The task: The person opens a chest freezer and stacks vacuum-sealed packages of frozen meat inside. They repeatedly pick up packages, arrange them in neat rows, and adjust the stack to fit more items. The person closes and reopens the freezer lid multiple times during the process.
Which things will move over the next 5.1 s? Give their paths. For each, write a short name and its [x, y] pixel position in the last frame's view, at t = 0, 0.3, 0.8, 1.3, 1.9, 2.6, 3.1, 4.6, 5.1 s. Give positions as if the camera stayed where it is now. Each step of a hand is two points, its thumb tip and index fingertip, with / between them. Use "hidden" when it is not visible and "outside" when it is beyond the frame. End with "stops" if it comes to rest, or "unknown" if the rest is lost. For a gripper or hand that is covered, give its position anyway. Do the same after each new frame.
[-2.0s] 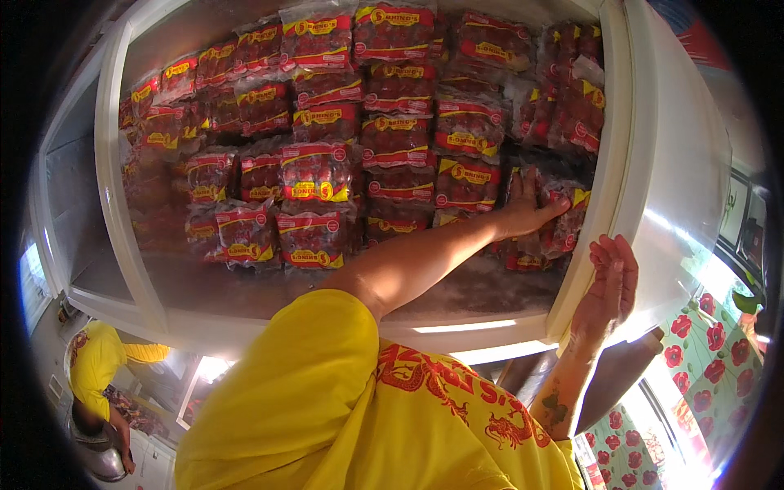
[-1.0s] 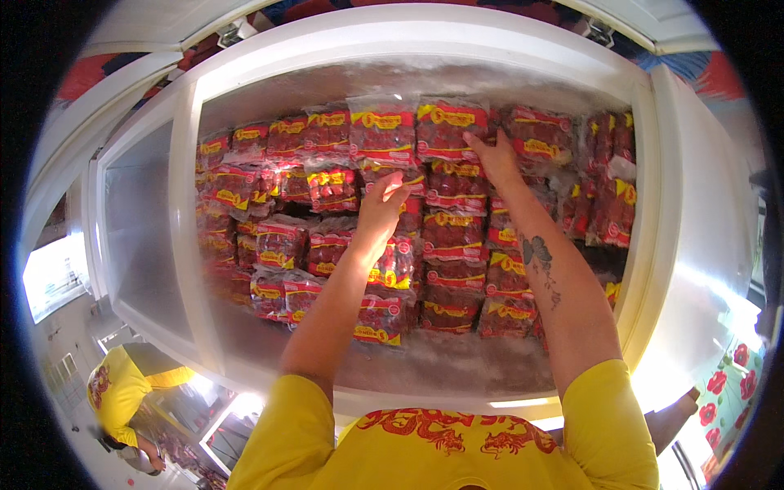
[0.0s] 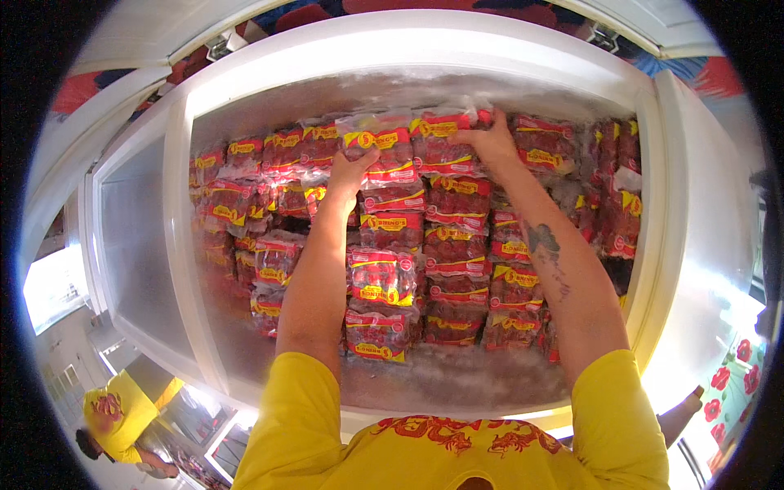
red and yellow frozen meat package: [379, 151] [365, 191] [453, 366] [456, 387] hidden hidden hidden hidden hidden
red and yellow frozen meat package: [446, 141] [479, 195] [492, 393] [509, 435] [522, 409] [577, 396] [578, 390] [585, 363] [577, 386]
left hand: [372, 152]/[362, 146] [366, 196]/[362, 177] [432, 340]/[464, 329] [458, 365]/[475, 339] [478, 310]/[503, 323] [544, 321]/[562, 336] [548, 315]/[574, 339] [578, 356]/[569, 348] [577, 341]/[568, 339]
right hand: [448, 138]/[493, 106] [507, 199]/[510, 150] [526, 355]/[509, 341] [538, 396]/[521, 364] [523, 383]/[559, 363] [521, 397]/[546, 368] [538, 391]/[566, 359] [577, 376]/[593, 345] [583, 371]/[589, 348]

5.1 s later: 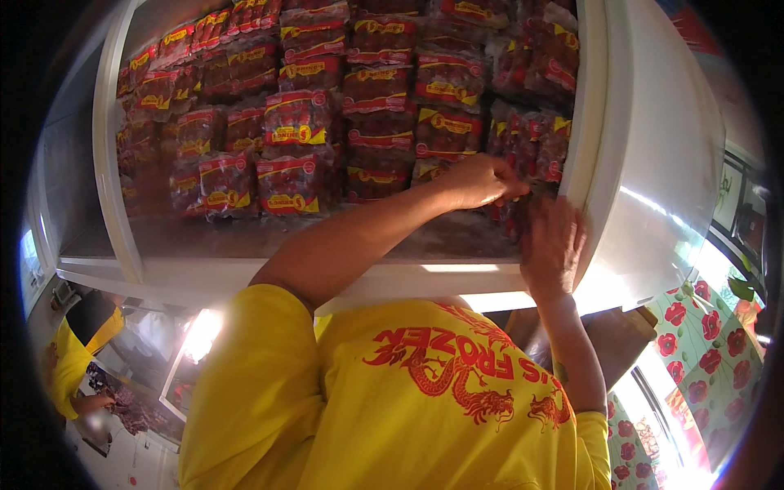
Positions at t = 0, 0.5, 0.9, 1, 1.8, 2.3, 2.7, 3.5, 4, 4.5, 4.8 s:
red and yellow frozen meat package: [450, 81] [450, 81] [450, 81] [450, 81] [450, 81] [450, 81] [450, 81] [448, 85] [453, 71] [431, 40] [435, 120]
left hand: [521, 192]/[510, 193] [509, 203]/[512, 186] [458, 187]/[457, 179] [455, 182]/[455, 177] [364, 177]/[363, 176] [317, 187]/[318, 183] [318, 191]/[312, 188] [268, 249]/[265, 240] [267, 246]/[264, 240] [265, 246]/[263, 238] [280, 229]/[276, 212]
right hand: [531, 234]/[536, 205] [502, 214]/[500, 209] [502, 211]/[501, 197] [500, 212]/[500, 200] [504, 203]/[501, 189] [472, 191]/[474, 181] [444, 110]/[447, 80] [452, 112]/[445, 60] [460, 104]/[452, 48] [439, 73]/[437, 9] [446, 159]/[440, 68]

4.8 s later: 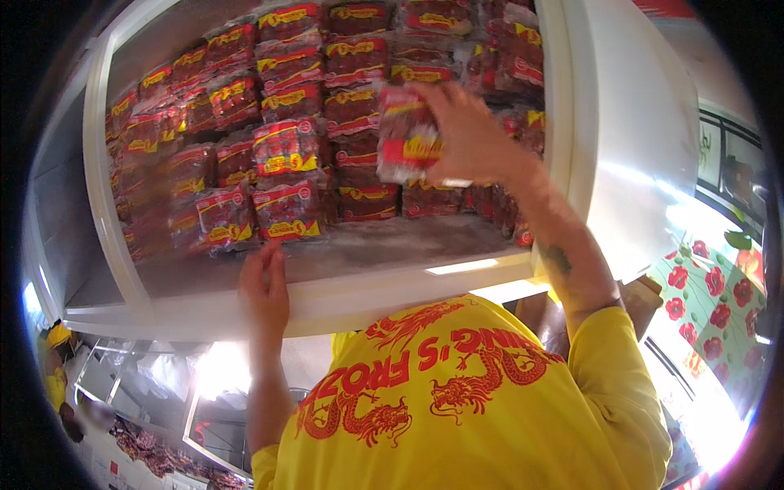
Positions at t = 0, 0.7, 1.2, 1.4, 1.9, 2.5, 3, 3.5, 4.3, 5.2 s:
red and yellow frozen meat package: [416, 135] [440, 192] [436, 195] stops
left hand: [285, 257]/[278, 241] [413, 204]/[412, 198] [437, 193]/[449, 174] [431, 196]/[442, 176] [390, 100]/[389, 80] [423, 107]/[421, 73] [432, 110]/[444, 76] [434, 103]/[442, 77] [420, 106]/[422, 62] [430, 133]/[426, 72]
right hand: [432, 168]/[413, 83] [478, 232]/[485, 182] [579, 230]/[599, 215] [576, 228]/[595, 211] [576, 232]/[594, 213] [577, 238]/[596, 219] stops

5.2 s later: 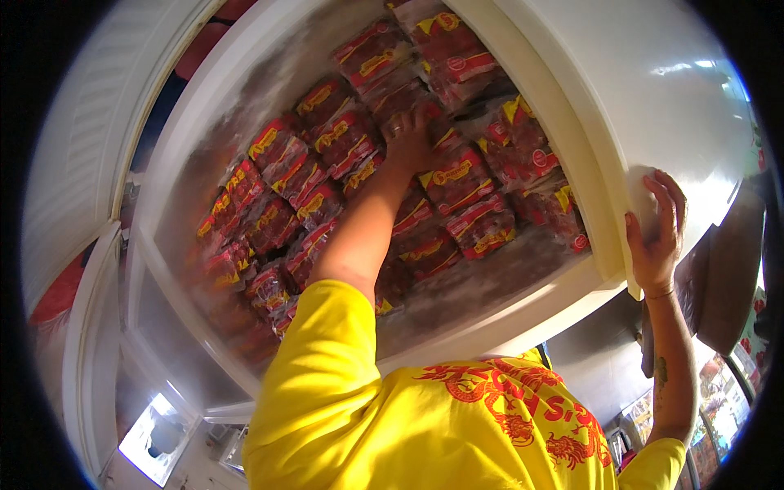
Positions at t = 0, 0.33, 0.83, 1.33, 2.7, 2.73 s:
red and yellow frozen meat package: [344, 141] [344, 141] [347, 134] [341, 122] [354, 142] [357, 142]
left hand: [457, 162]/[418, 106] [469, 163]/[448, 116] [368, 138]/[343, 111] [333, 129]/[324, 102] [377, 138]/[347, 100] [388, 158]/[362, 117]

